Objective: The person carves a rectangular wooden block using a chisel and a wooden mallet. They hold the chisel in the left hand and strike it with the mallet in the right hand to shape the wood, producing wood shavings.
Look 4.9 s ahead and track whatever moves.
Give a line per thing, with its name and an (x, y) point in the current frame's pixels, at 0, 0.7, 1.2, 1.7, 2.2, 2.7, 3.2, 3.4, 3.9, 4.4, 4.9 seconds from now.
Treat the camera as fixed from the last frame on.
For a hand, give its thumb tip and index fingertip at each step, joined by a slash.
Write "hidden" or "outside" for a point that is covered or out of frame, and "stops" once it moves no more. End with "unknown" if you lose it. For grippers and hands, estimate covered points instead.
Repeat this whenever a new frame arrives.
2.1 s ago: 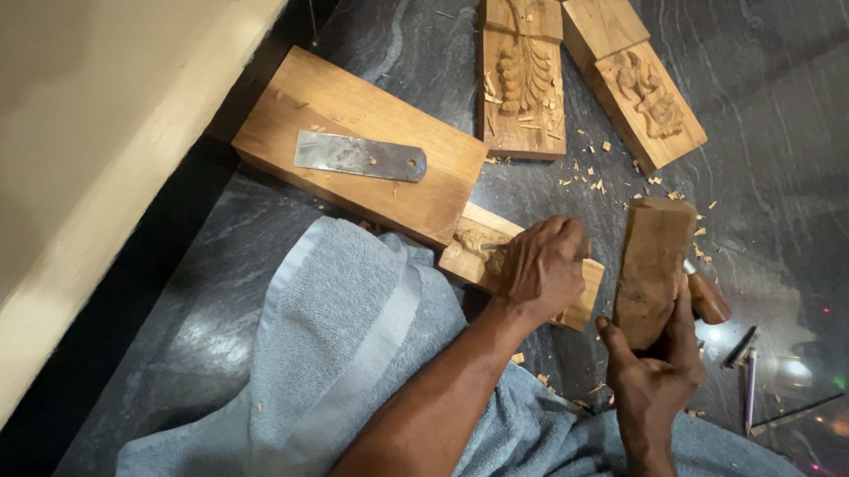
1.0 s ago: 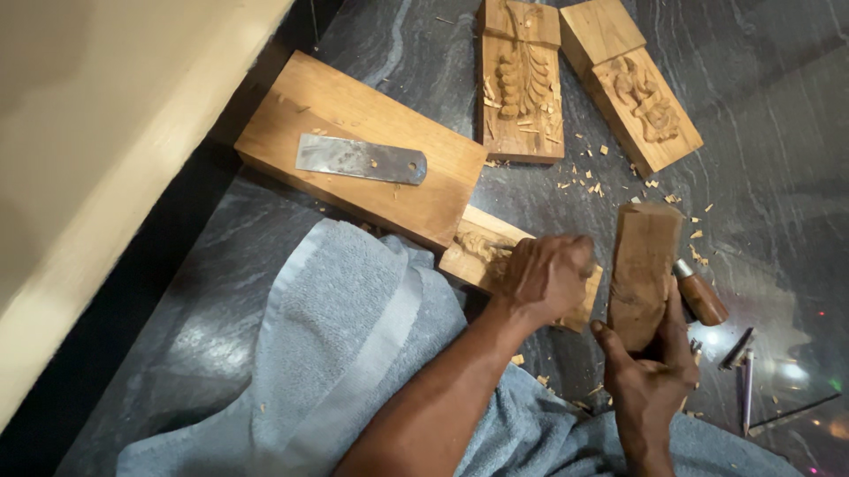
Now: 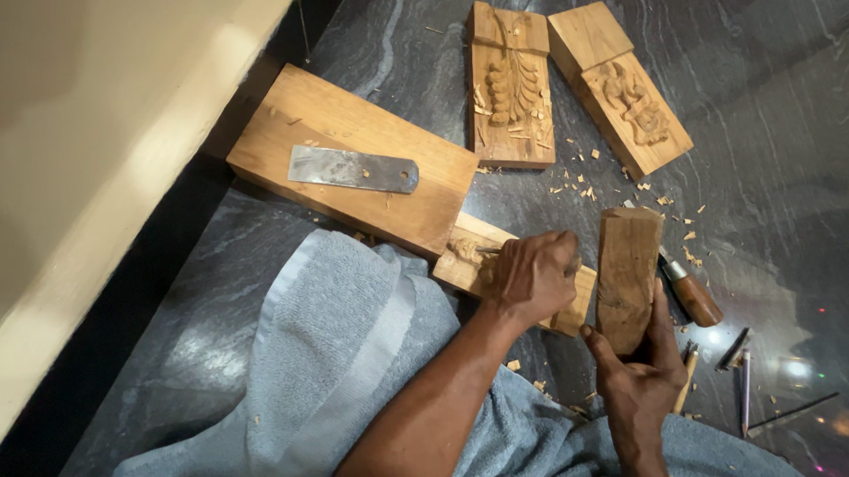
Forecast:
wooden block mallet: (627, 280) (612, 279) (602, 276) (629, 278) (610, 280) (644, 276) (585, 281) (581, 288) stops
small chisel with dark wooden handle: (531, 256) (531, 252) (524, 242) (530, 251) (529, 246) (542, 244) (458, 186) (440, 197) (440, 207) stops
left hand: (558, 267)/(563, 259) (567, 267)/(569, 245) (563, 259)/(567, 240) (563, 262)/(565, 248) (561, 260)/(566, 245) (576, 247)/(577, 242) (480, 186)/(474, 188) (456, 209)/(440, 206) (462, 216)/(454, 220) stops
right hand: (587, 330)/(656, 283) (580, 332)/(652, 283) (581, 331)/(650, 284) (590, 330)/(666, 282) (582, 332)/(652, 282) (596, 327)/(668, 286) (559, 332)/(605, 288) (563, 337)/(606, 295) (564, 345)/(613, 297) stops

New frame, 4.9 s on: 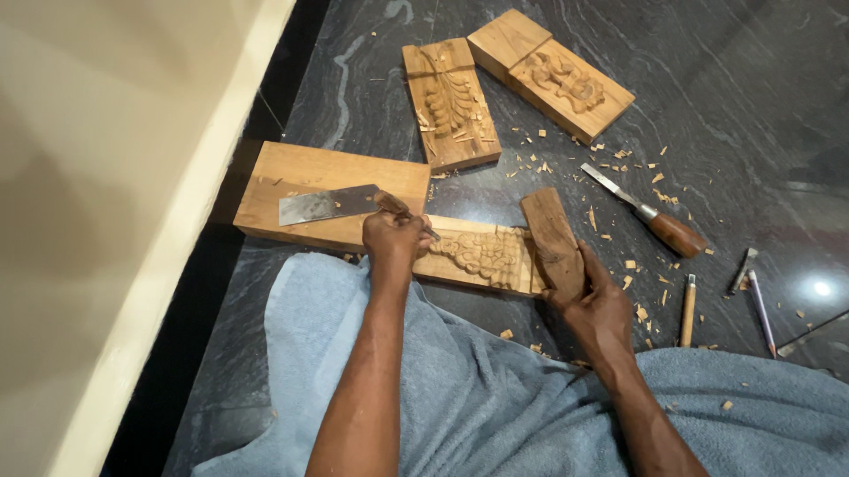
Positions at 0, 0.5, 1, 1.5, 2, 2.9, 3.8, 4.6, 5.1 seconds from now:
wooden block mallet: (553, 244) (551, 242) (561, 196) (537, 136) (420, 184) (573, 226) (568, 208) (560, 209) (554, 178)
small chisel with dark wooden handle: (406, 216) (414, 212) (414, 210) (417, 211) (428, 217) (412, 206) (424, 197) (428, 195) (459, 190)
left hand: (422, 217)/(423, 219) (430, 218)/(423, 225) (428, 217)/(430, 225) (432, 219)/(434, 226) (441, 222)/(433, 225) (425, 215)/(433, 217) (435, 211)/(440, 216) (437, 210)/(441, 214) (457, 212)/(448, 209)
right hand: (546, 296)/(581, 240) (547, 297)/(581, 239) (548, 265)/(604, 190) (528, 228)/(593, 126) (476, 196)/(434, 158) (561, 275)/(590, 229) (551, 270)/(595, 214) (547, 271)/(590, 214) (541, 244)/(587, 174)

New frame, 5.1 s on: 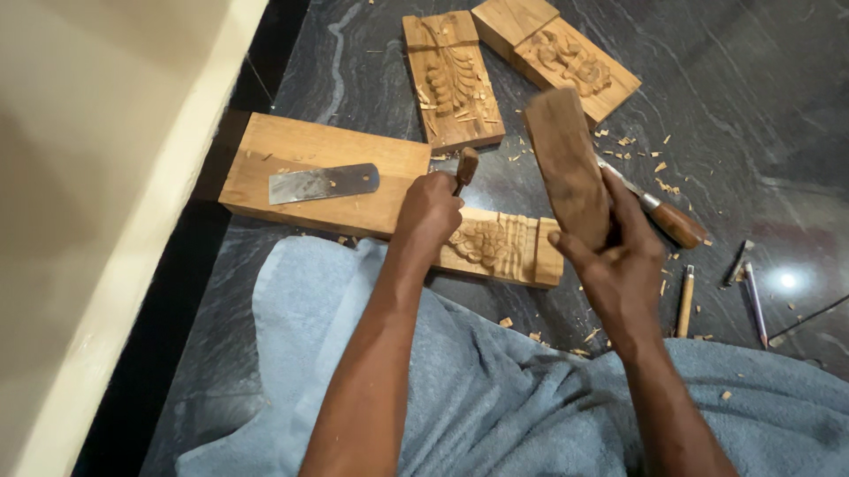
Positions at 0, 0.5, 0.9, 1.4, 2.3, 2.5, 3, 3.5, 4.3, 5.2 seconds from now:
wooden block mallet: (569, 168) (513, 156) (565, 220) (555, 216) (556, 220) (556, 222) (564, 206) (430, 196) (568, 223) (566, 226)
small chisel with dark wooden handle: (463, 178) (461, 181) (383, 156) (408, 192) (424, 199) (425, 202) (423, 220) (424, 228) (411, 212) (422, 212)
left hand: (461, 201)/(451, 197) (459, 204)/(452, 197) (403, 151)/(412, 152) (424, 201)/(429, 200) (441, 207)/(444, 214) (442, 208)/(440, 215) (442, 220)/(441, 230) (438, 225)/(435, 229) (432, 221)/(439, 222) (439, 222)/(444, 223)
right hand: (551, 238)/(604, 165) (541, 218)/(550, 137) (549, 265)/(586, 221) (540, 274)/(581, 248) (541, 276)/(578, 251) (541, 277)/(578, 251) (555, 267)/(592, 223) (500, 213)/(456, 179) (563, 280)/(591, 234) (562, 282)/(591, 235)

